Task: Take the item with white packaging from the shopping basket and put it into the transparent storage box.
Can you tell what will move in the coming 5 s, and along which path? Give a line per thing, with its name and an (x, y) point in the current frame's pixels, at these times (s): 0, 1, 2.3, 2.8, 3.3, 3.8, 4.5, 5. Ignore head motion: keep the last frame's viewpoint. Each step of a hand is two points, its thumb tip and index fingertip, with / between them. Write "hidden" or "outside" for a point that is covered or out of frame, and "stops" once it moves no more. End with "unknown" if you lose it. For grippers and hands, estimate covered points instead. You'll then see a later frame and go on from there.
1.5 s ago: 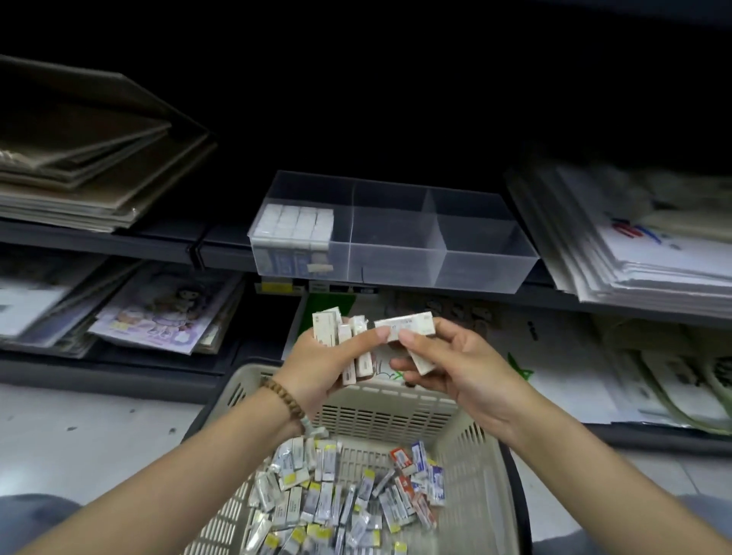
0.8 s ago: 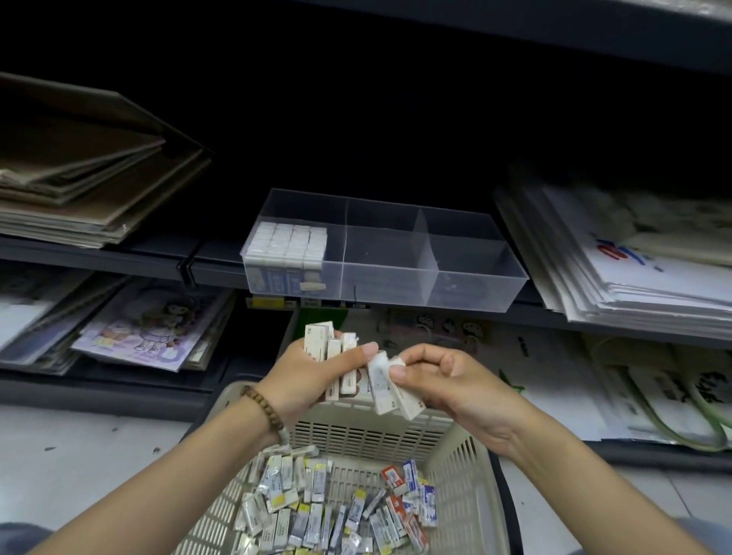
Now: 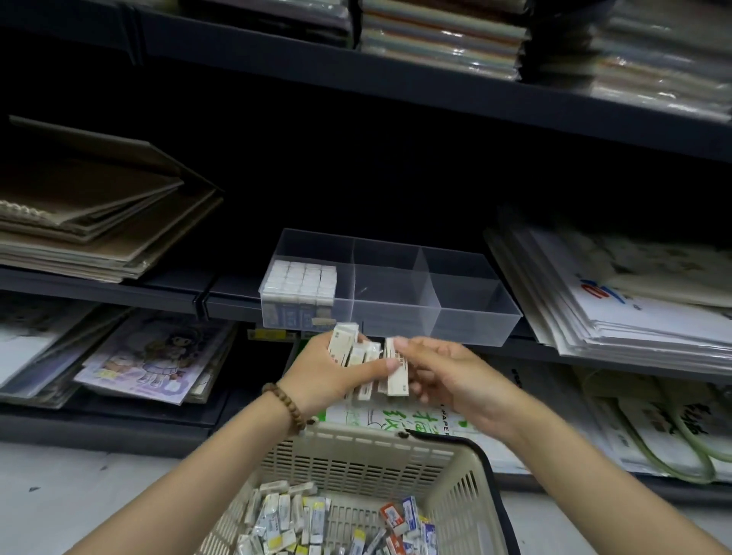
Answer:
pair of white packaged erasers: (396, 368) (362, 287) (361, 288) (361, 288) (361, 288) (361, 288) (361, 288) hidden
pair of white packaged erasers: hidden hidden (409, 355) (391, 378) (391, 374) (395, 269) (357, 303) (362, 296)
bunch of white packaged erasers: (353, 356) (225, 271) (341, 382) (349, 368) (354, 365) (296, 312) (280, 303) (317, 318)
left hand: (399, 365)/(380, 362) (252, 249)/(249, 256) (370, 368)/(369, 374) (380, 376)/(384, 368) (384, 378)/(387, 360) (317, 306)/(329, 297) (305, 292)/(314, 294) (330, 315)/(344, 311)
right hand: (392, 343)/(381, 358) (355, 285)/(369, 285) (415, 341)/(397, 344) (402, 362)/(388, 358) (396, 355)/(379, 356) (408, 254)/(397, 263) (357, 287)/(364, 288) (380, 263)/(381, 260)

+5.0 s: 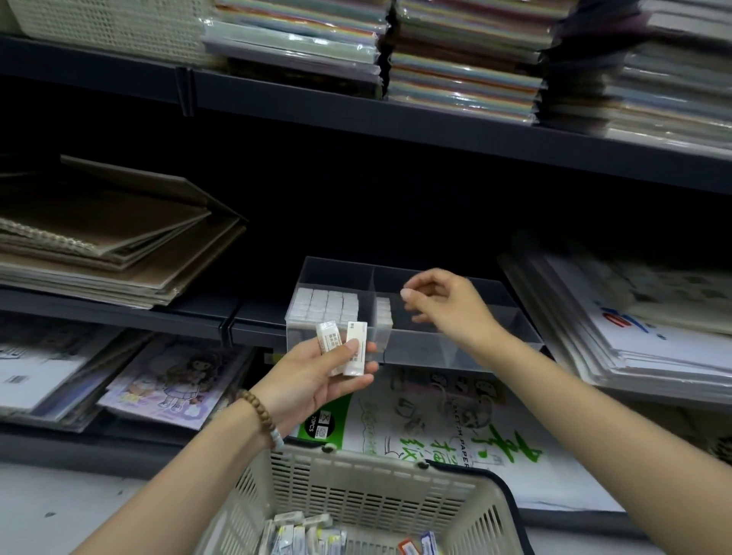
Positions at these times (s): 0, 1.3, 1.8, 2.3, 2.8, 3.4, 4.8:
bunch of white packaged erasers: (343, 347) (392, 398) (398, 352) (391, 312) (387, 329) (385, 343) (387, 309)
left hand: (356, 344)/(368, 340) (406, 411)/(402, 403) (393, 361)/(392, 328) (341, 343)/(335, 302) (343, 336)/(336, 306) (338, 336)/(335, 305) outside
right hand: (402, 292)/(403, 289) (416, 395)/(403, 380) (419, 342)/(405, 335) (397, 294)/(388, 294) (387, 314)/(384, 301) (379, 326)/(387, 332) outside

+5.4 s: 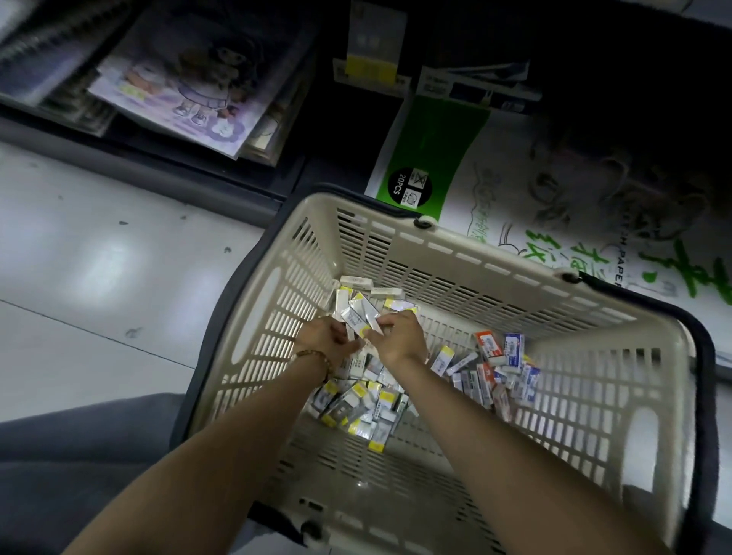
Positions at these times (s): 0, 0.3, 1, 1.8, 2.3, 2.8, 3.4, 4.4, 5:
bunch of white packaged erasers: hidden (359, 347) (327, 341) (330, 354) (338, 348) (332, 348) (342, 345) (352, 341) (458, 229)
pair of white packaged erasers: hidden hidden hidden hidden hidden hidden hidden (399, 368) (707, 326)
left hand: (364, 339)/(345, 335) (355, 358)/(350, 340) (337, 333)/(341, 341) (358, 334)/(351, 351) (364, 329)/(367, 342) (350, 323)/(354, 340) (362, 317)/(371, 340) (372, 324)/(356, 324) (545, 173)/(468, 201)
right hand: (366, 325)/(375, 319) (375, 354)/(386, 340) (369, 371)/(381, 347) (399, 345)/(415, 318) (405, 334)/(410, 325) (387, 340)/(401, 327) (389, 323)/(401, 315) (401, 370)/(410, 362) outside/(648, 314)

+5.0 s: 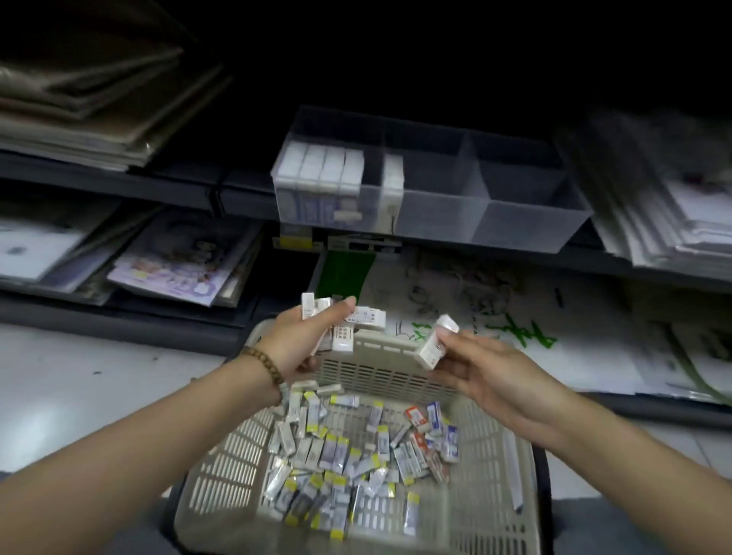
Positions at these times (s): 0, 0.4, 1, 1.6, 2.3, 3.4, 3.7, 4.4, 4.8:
bunch of white packaged erasers: (336, 322) (378, 296) (399, 288) (315, 187) (327, 208) (364, 263) (363, 269) (355, 259) (358, 246)
pair of white packaged erasers: (436, 342) (441, 289) (446, 281) (437, 168) (410, 177) stops
pair of white packaged erasers: hidden hidden hidden hidden hidden (428, 243) (411, 260) (409, 261) (417, 227)
left hand: (355, 293)/(345, 308) (404, 267)/(396, 280) (424, 254)/(420, 277) (330, 161)/(342, 180) (338, 183)/(352, 200) (387, 231)/(389, 255) (392, 229)/(399, 264) (400, 222)/(405, 246) (395, 202)/(406, 231)
right hand: (433, 336)/(413, 342) (461, 288)/(450, 286) (466, 280)/(444, 275) (445, 159)/(446, 145) (408, 174)/(405, 182) (442, 252)/(427, 249) (424, 268)/(413, 270) (426, 267)/(406, 270) (441, 226)/(416, 223)

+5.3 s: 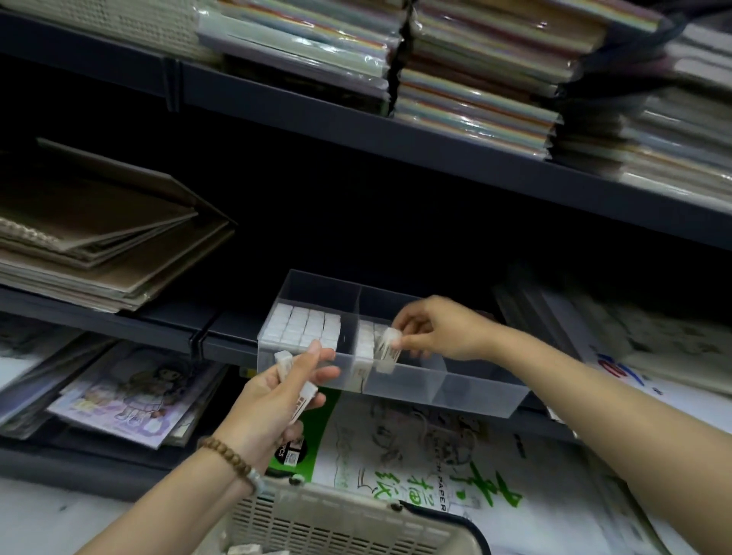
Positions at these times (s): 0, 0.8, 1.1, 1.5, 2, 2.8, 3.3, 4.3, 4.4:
bunch of white packaged erasers: (295, 383) (299, 396) (328, 405) (357, 437) (371, 429) (375, 453) (379, 443) (385, 359) (385, 361)
pair of white packaged erasers: (388, 349) (379, 361) (380, 362) (380, 362) (380, 362) (380, 362) (380, 362) hidden hidden
left hand: (318, 344)/(338, 354) (323, 356)/(334, 379) (349, 397)/(359, 398) (373, 421)/(367, 455) (358, 417)/(356, 435) (371, 425)/(388, 428) (383, 465)/(373, 434) (346, 397)/(338, 348) (346, 396)/(338, 349)
right hand: (389, 343)/(391, 334) (382, 342)/(389, 345) (413, 330)/(412, 329) (384, 435)/(374, 422) (403, 422)/(388, 416) (394, 442)/(385, 433) (393, 448)/(386, 414) (391, 357)/(389, 339) (390, 348)/(388, 343)

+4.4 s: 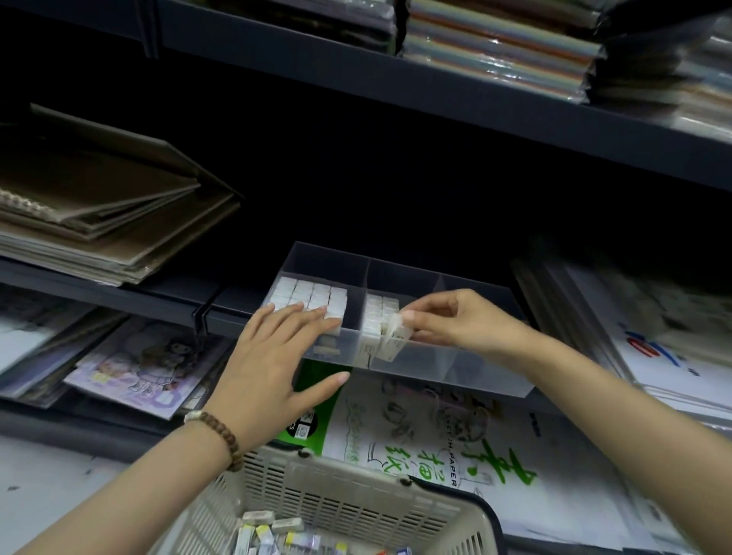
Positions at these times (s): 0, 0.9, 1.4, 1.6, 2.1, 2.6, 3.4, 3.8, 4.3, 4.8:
bunch of white packaged erasers: (393, 336) (377, 351) (377, 351) (377, 351) hidden hidden hidden hidden hidden hidden
bunch of white packaged erasers: hidden hidden hidden hidden outside outside outside outside outside (138, 492)
white packaged eraser: hidden hidden hidden hidden hidden outside outside outside outside (160, 489)
left hand: (350, 373)/(343, 323) (357, 371)/(343, 312) (320, 508)/(318, 452) outside/(280, 531) outside outside outside outside outside (165, 472)/(168, 475)
right hand: (399, 323)/(397, 318) (390, 319)/(392, 313) (394, 504)/(387, 491) outside outside outside outside outside (292, 554)/(290, 554) outside/(243, 553)

